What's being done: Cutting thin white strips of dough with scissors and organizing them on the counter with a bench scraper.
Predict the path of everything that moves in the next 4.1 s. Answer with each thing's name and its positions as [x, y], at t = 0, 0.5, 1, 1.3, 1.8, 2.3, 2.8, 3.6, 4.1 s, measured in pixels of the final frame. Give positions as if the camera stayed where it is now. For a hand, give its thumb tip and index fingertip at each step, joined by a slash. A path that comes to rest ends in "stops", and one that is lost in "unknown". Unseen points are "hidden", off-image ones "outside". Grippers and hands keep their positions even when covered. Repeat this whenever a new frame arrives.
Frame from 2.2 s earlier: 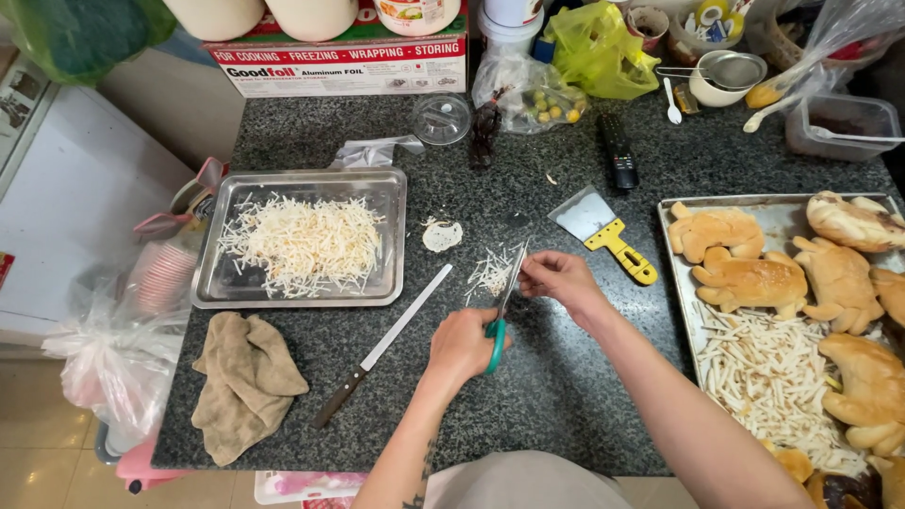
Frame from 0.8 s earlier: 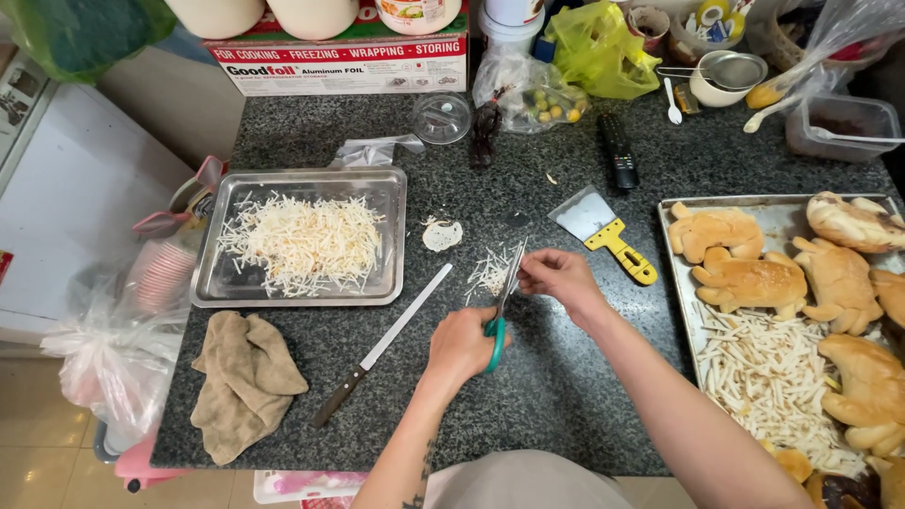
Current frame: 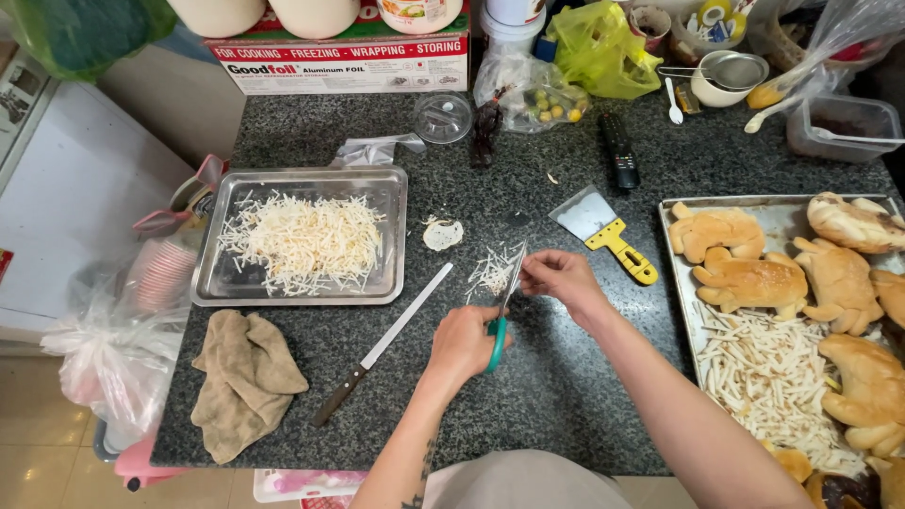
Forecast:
left hand: [511, 337]/[508, 317] [511, 336]/[502, 319] [512, 337]/[503, 320] [510, 337]/[507, 323] [510, 336]/[503, 316] [511, 335]/[504, 317] [512, 337]/[507, 323] [514, 336]/[509, 319] [502, 339]/[487, 318]

